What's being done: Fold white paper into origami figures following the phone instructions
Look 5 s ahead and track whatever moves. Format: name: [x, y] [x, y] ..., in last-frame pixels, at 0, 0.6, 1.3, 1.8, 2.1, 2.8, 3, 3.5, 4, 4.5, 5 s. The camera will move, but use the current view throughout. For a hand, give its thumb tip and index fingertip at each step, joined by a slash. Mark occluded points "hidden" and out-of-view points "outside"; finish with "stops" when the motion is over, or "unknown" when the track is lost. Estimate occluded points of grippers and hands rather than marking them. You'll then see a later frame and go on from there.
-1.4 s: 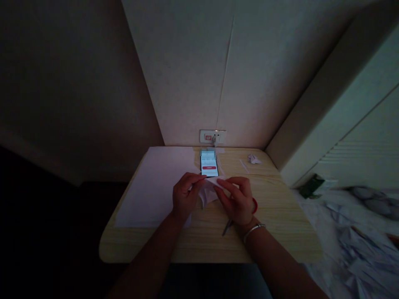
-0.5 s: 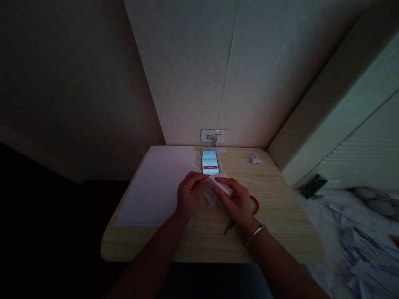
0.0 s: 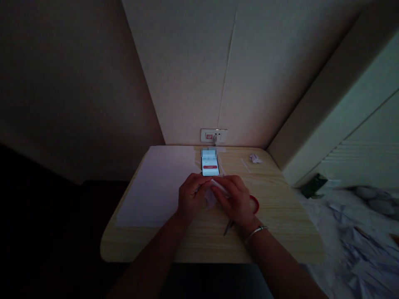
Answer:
white folded origami paper: [211, 192] [210, 196] [208, 199] [210, 203] [211, 204] [215, 190] [214, 191] [211, 200] [209, 207] [208, 206] [211, 201]
left hand: [210, 183]/[213, 179] [212, 183]/[214, 180] [209, 179]/[209, 177] [209, 178]/[208, 179] [211, 182]/[210, 183] [215, 186]/[216, 180] [211, 180]/[214, 183] [214, 187]/[213, 188] [212, 183]/[209, 188] stops
right hand: [215, 190]/[213, 178] [216, 189]/[212, 183] [215, 185]/[213, 186] [217, 184]/[220, 189] [217, 184]/[219, 186] [224, 176]/[226, 180] [222, 178]/[223, 180] [217, 183]/[219, 185] [214, 189]/[218, 194] [218, 189]/[218, 194] [220, 185]/[220, 183]

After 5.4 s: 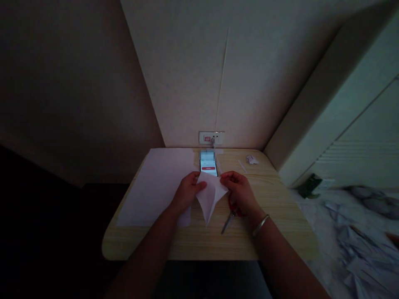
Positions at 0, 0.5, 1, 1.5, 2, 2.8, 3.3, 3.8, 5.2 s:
white folded origami paper: [210, 192] [211, 187] [204, 173] [209, 175] [206, 174] [216, 176] [208, 177] [213, 185] [212, 194]
left hand: [209, 183]/[205, 176] [206, 184]/[207, 177] [202, 176]/[199, 164] [200, 177]/[183, 158] [197, 171]/[196, 169] [210, 191]/[210, 177] [205, 178]/[196, 168] [205, 179]/[203, 175] [207, 183]/[207, 181]
right hand: [222, 180]/[223, 178] [223, 178]/[225, 176] [210, 191]/[222, 162] [221, 177]/[221, 170] [220, 177]/[217, 178] [233, 170]/[237, 162] [222, 174]/[226, 170] [227, 176]/[238, 160] [221, 182]/[218, 181]

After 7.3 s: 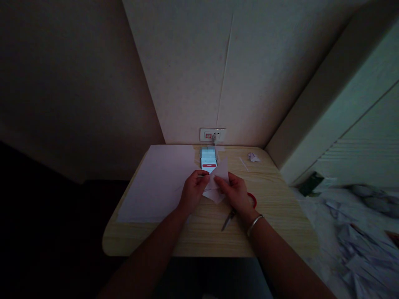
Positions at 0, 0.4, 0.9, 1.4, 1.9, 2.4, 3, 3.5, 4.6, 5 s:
left hand: [210, 176]/[209, 176] [210, 178]/[208, 180] [206, 175]/[207, 176] [205, 174]/[204, 169] [203, 172]/[205, 170] [205, 173]/[205, 171] [218, 185]/[217, 175] [219, 193]/[217, 169] [219, 187]/[209, 176] [206, 177]/[202, 173]
right hand: [216, 179]/[214, 178] [215, 180]/[214, 179] [210, 187]/[208, 180] [207, 193]/[201, 181] [211, 191]/[201, 185] [214, 184]/[207, 181] [218, 185]/[215, 181] [218, 181]/[218, 176] [221, 174]/[226, 174] [213, 183]/[218, 178]

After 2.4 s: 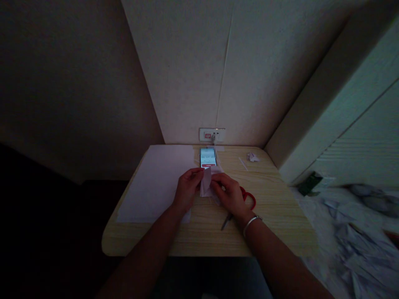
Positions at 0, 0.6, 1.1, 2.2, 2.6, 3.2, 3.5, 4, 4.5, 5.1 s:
white folded origami paper: [208, 182] [220, 182] [220, 179] [216, 179] [209, 179] [208, 181] [213, 176] [213, 178] [214, 177] [211, 181]
left hand: [204, 172]/[204, 171] [217, 185]/[216, 174] [218, 192]/[216, 169] [218, 186]/[208, 175] [206, 177]/[202, 173] [204, 176]/[199, 172] [213, 181]/[204, 166] [215, 182]/[207, 168] [211, 181]/[206, 169] [211, 180]/[202, 161]
right hand: [213, 184]/[206, 181] [217, 184]/[214, 181] [217, 181]/[217, 176] [220, 174]/[225, 174] [212, 182]/[217, 178] [215, 182]/[214, 179] [219, 178]/[223, 164] [216, 183]/[217, 182] [217, 183]/[215, 175] [218, 182]/[219, 176]

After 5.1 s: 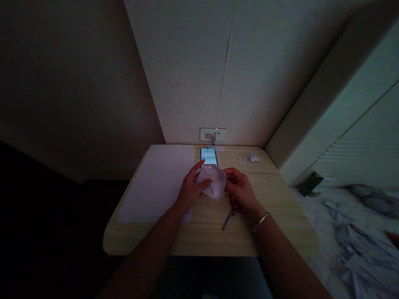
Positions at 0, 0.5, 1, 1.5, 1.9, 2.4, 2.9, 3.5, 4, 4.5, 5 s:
white folded origami paper: [213, 181] [214, 186] [221, 192] outside outside outside outside outside outside outside outside
left hand: [212, 180]/[203, 161] [212, 182]/[212, 174] [212, 187]/[211, 184] [214, 276]/[209, 268] outside outside outside/[224, 295] outside outside outside outside
right hand: [220, 182]/[221, 176] [219, 185]/[220, 181] [231, 186]/[221, 184] [232, 266]/[227, 270] [243, 289]/outside outside outside outside outside outside outside

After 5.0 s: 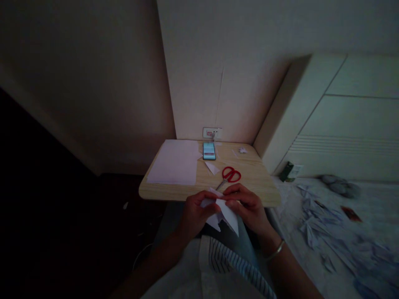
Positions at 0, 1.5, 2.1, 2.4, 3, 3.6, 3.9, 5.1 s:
white folded origami paper: [221, 212] [221, 206] [221, 207] [219, 201] [222, 204] [223, 207] [222, 206] [220, 213]
left hand: [222, 205]/[218, 202] [218, 192]/[218, 188] [215, 190]/[211, 191] [210, 188]/[203, 188] [213, 192]/[213, 192] [218, 199]/[219, 196] [219, 195]/[219, 196] [219, 192]/[214, 200]
right hand: [228, 203]/[222, 201] [226, 192]/[222, 189] [223, 191]/[220, 189] [223, 191]/[221, 182] [229, 196]/[227, 190] [229, 202]/[227, 195] [226, 203]/[226, 193] [223, 200]/[224, 205]

